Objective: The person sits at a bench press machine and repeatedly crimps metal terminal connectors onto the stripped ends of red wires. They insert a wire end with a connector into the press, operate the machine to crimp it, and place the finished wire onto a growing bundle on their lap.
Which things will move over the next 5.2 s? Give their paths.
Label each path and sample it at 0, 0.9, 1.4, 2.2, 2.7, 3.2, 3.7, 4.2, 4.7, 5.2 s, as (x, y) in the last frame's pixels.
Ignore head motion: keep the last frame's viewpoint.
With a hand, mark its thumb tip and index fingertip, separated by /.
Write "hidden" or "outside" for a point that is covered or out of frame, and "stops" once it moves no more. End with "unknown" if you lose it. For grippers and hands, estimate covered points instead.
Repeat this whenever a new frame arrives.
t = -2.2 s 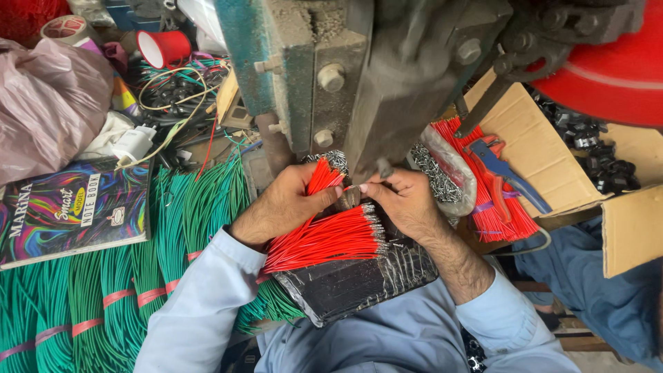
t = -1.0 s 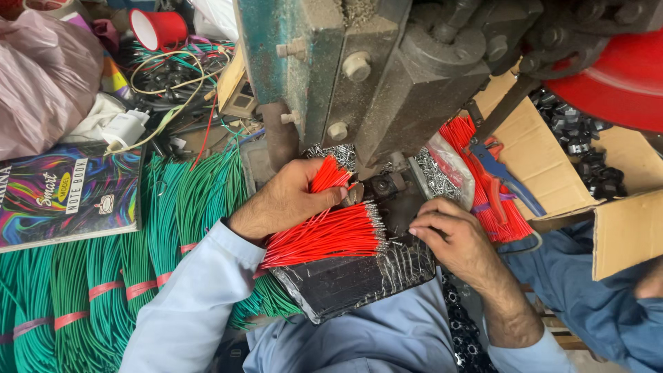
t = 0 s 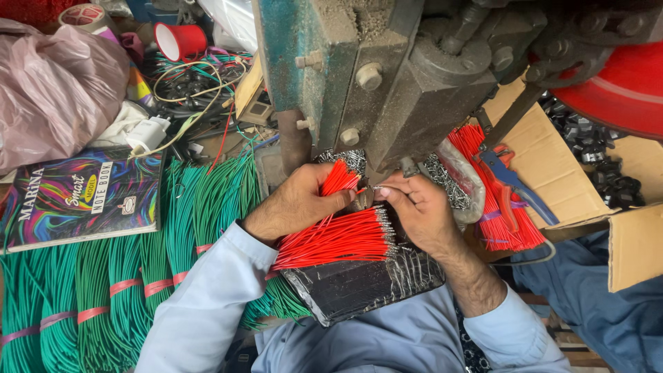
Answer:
left hand: (351, 197)/(352, 192) (357, 197)/(355, 193) (359, 203)/(362, 198) (353, 201)/(359, 194) (355, 195)/(356, 191) (356, 194)/(356, 188) (360, 193)/(359, 190) (365, 206)/(360, 197) (362, 198)/(364, 196) (363, 198)/(363, 194)
right hand: (385, 191)/(382, 184) (383, 194)/(380, 189) (416, 239)/(413, 234) (387, 194)/(380, 187) (382, 190)/(378, 186) (383, 190)/(380, 187) (385, 189)/(383, 187) (452, 183)/(448, 169) (464, 174)/(459, 167) (438, 221)/(424, 214)

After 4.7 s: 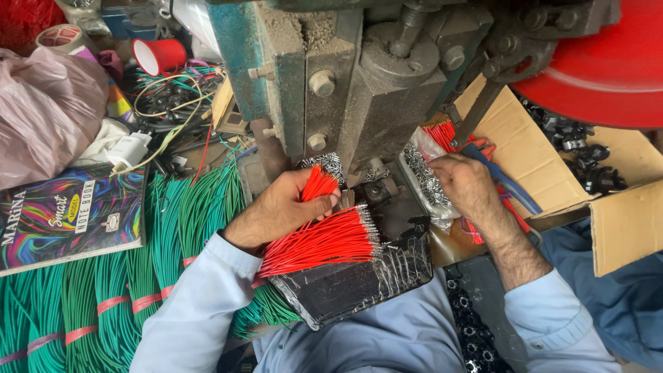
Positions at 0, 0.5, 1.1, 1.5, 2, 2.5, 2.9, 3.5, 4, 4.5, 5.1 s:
small metal terminal connector: hidden hidden (404, 203) (354, 188) (350, 187) hidden hidden hidden hidden hidden hidden
small metal terminal connector: hidden hidden hidden hidden hidden hidden hidden (399, 206) (355, 200) (354, 195) (357, 191)
right hand: (438, 171)/(432, 164) (413, 219)/(399, 212) (412, 205)/(406, 198) (365, 188)/(359, 179) (357, 187)/(355, 187) (359, 189)/(360, 190) (395, 204)/(389, 197) (402, 204)/(400, 204) (373, 197)/(366, 192) (367, 195)/(360, 189) (369, 193)/(364, 186)

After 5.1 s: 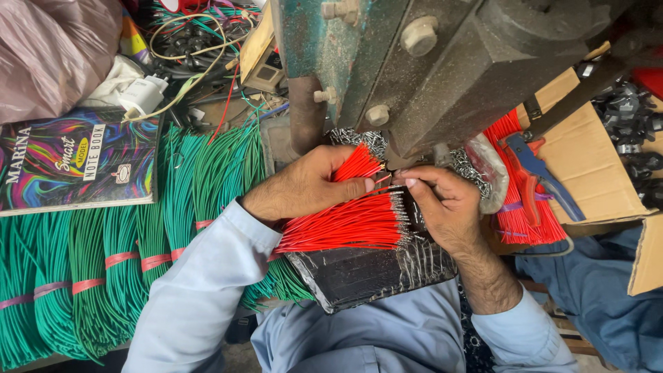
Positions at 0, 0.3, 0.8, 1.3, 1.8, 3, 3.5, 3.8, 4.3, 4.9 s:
small metal terminal connector: (397, 178) (394, 182) (394, 182) (393, 180) (389, 184) (392, 174) (427, 203) (399, 180) (390, 174) hidden
left hand: (373, 188)/(375, 182) (369, 191)/(372, 182) (368, 192)/(370, 184) (368, 191)/(369, 183) (367, 192)/(368, 185) (354, 188)/(362, 183) (370, 191)/(371, 191) (370, 189)/(371, 186) (371, 184)/(369, 184) (380, 190)/(375, 183)
right hand: (410, 181)/(405, 174) (409, 182)/(402, 176) (407, 183)/(400, 177) (407, 182)/(399, 174) (402, 188)/(394, 180) (406, 174)/(402, 170) (435, 206)/(432, 199) (422, 183)/(420, 174) (400, 176)/(397, 174) (430, 203)/(423, 195)

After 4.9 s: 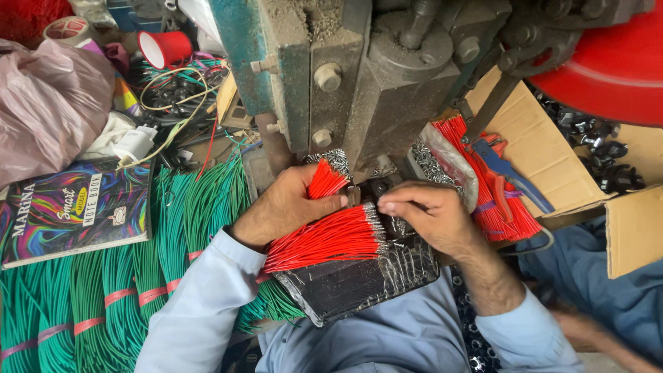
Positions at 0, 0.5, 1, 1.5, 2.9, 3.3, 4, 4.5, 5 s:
bunch of red wires with stripped ends: (325, 181) (324, 180) (322, 185) (322, 183) (324, 187) (310, 189) (316, 188) (337, 184) (336, 174)
left hand: (342, 199)/(338, 194) (343, 197)/(342, 195) (340, 201)/(339, 199) (337, 199)/(338, 198) (338, 205)/(337, 195) (324, 205)/(324, 199) (330, 202)/(331, 200) (355, 203)/(354, 196) (351, 190)/(350, 187)
right hand: (389, 206)/(382, 200) (401, 218)/(399, 208) (391, 224)/(389, 212) (397, 198)/(393, 194) (380, 206)/(374, 199) (385, 223)/(384, 212) (394, 226)/(390, 215) (429, 212)/(423, 201) (386, 180)/(379, 176)

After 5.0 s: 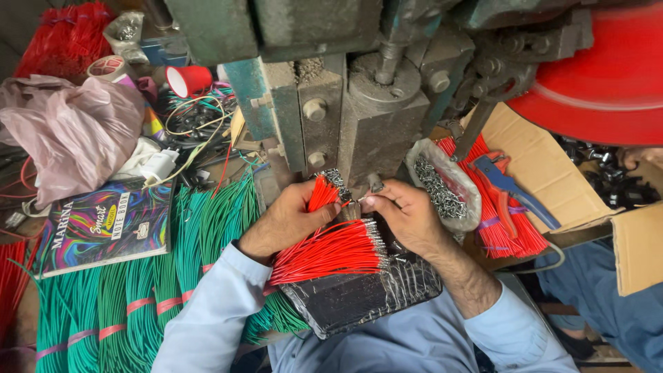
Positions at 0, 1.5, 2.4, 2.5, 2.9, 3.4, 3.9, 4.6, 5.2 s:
bunch of red wires with stripped ends: (322, 195) (320, 200) (320, 197) (319, 196) (320, 198) (320, 209) (315, 206) stops
left hand: (335, 209)/(335, 207) (335, 216)/(334, 214) (335, 211)/(332, 213) (335, 210)/(332, 213) (336, 211)/(333, 213) (337, 226)/(334, 222) (334, 223)/(330, 220) (326, 216)/(324, 214) (329, 218)/(328, 213)
right hand: (369, 200)/(364, 196) (369, 208)/(362, 202) (361, 206)/(360, 202) (362, 206)/(360, 202) (361, 206)/(359, 201) (390, 226)/(385, 220) (386, 232)/(383, 227) (356, 210)/(353, 204) (358, 212)/(355, 208)

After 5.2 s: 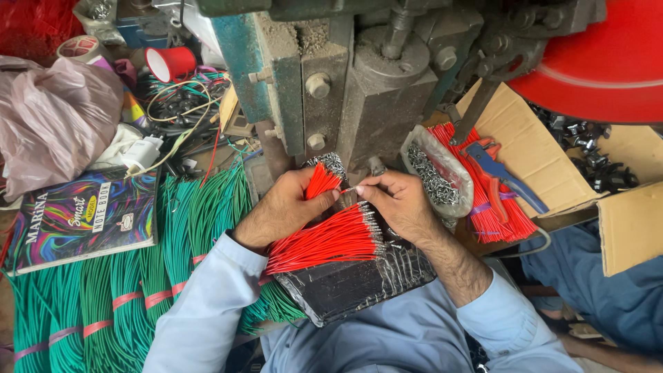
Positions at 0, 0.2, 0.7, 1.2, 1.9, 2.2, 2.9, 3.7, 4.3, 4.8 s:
bunch of red wires with stripped ends: (321, 183) (320, 182) (321, 184) (321, 185) (329, 207) (331, 208) (327, 185) (319, 170) (326, 169) (327, 174)
left hand: (336, 196)/(334, 192) (335, 196)/(334, 192) (336, 197)/(334, 193) (335, 200)/(333, 195) (346, 221)/(339, 217) (348, 221)/(343, 215) (343, 202)/(346, 198) (332, 183)/(332, 183) (342, 181)/(340, 186) (346, 187)/(342, 186)
right hand: (362, 192)/(359, 187) (370, 200)/(366, 190) (377, 220)/(377, 206) (365, 212)/(362, 203) (363, 216)/(362, 208) (356, 219)/(358, 221) (397, 194)/(395, 186) (365, 178)/(362, 174) (363, 181)/(361, 178) (369, 191)/(364, 185)

